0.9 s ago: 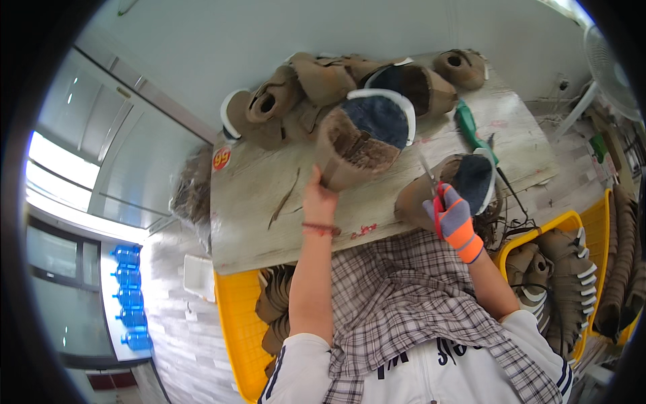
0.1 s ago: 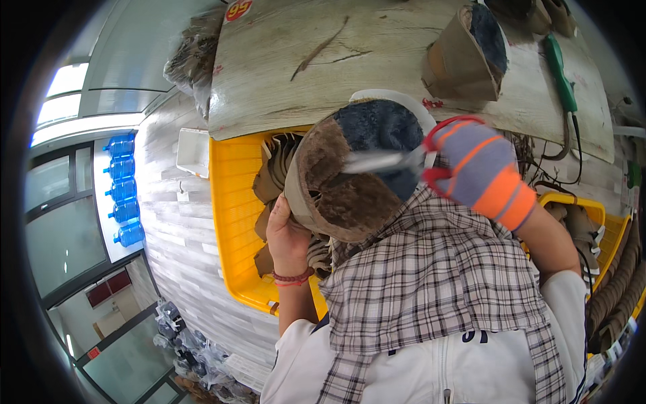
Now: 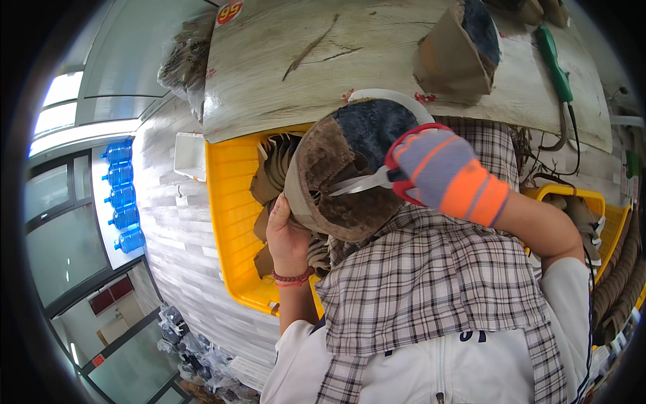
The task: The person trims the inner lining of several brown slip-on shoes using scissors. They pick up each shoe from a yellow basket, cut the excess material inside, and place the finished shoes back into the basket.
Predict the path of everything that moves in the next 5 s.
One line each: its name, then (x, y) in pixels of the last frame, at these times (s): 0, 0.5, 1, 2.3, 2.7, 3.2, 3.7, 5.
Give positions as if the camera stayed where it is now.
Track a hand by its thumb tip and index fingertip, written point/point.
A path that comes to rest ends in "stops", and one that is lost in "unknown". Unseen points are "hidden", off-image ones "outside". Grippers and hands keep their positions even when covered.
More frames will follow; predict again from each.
red-handled scissors: (386, 177) (367, 185) (386, 188) (506, 26) (441, 41) (427, 39) (437, 46) (366, 155)
brown fur-lined shoe upper: (351, 167) (353, 173) (354, 169) (557, 36) (452, 54) (450, 44) stops
brown fur-lined shoe upper: (456, 50) (456, 50) (456, 50) (469, 51) (391, 52) (374, 47) stops
brown fur-lined shoe upper: outside outside outside outside outside outside outside (297, 154)
thin brown fabric scrap: (310, 46) (310, 46) (310, 46) (310, 46) (310, 46) (324, 32) hidden hidden
left hand: (278, 198)/(292, 189) (283, 201)/(295, 191) (282, 198)/(295, 190) (418, 67)/(428, 64) (367, 52)/(376, 45) (317, 54)/(316, 38) (175, 78)/(172, 88) (235, 223)/(245, 203)
right hand: (401, 182)/(403, 163) (392, 182)/(390, 174) (406, 197)/(414, 180) (503, 38)/(504, 30) (414, 52)/(410, 42) (401, 62)/(403, 40) (408, 68)/(408, 47) (389, 163)/(383, 137)

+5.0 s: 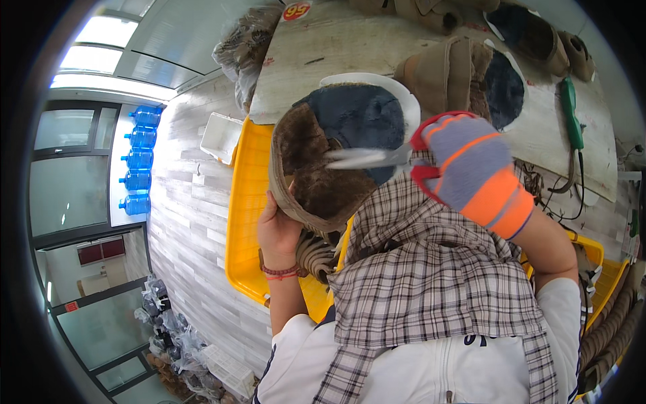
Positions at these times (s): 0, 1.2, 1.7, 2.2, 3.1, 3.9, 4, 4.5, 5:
red-handled scissors: (404, 156) (385, 168) (369, 185) (373, 189) (615, 192) (605, 177) (608, 168) (490, 62) (508, 81)
brown fur-lined shoe upper: (338, 149) (354, 164) (358, 172) (359, 170) (562, 154) (561, 167) (551, 156) (494, 85) (502, 93)
left hand: (263, 198)/(277, 183) (286, 197)/(301, 181) (290, 199)/(305, 182) (290, 198)/(306, 180) (478, 153)/(476, 119) (535, 168)/(546, 134) (512, 154)/(525, 124) (394, 65)/(409, 66) (371, 34)/(373, 37)
right hand: (421, 166)/(421, 144) (408, 179)/(419, 169) (392, 194)/(400, 178) (392, 204)/(401, 183) (581, 178)/(573, 141) (580, 180)/(570, 148) (575, 168)/(577, 135) (472, 81)/(475, 64) (507, 88)/(494, 87)

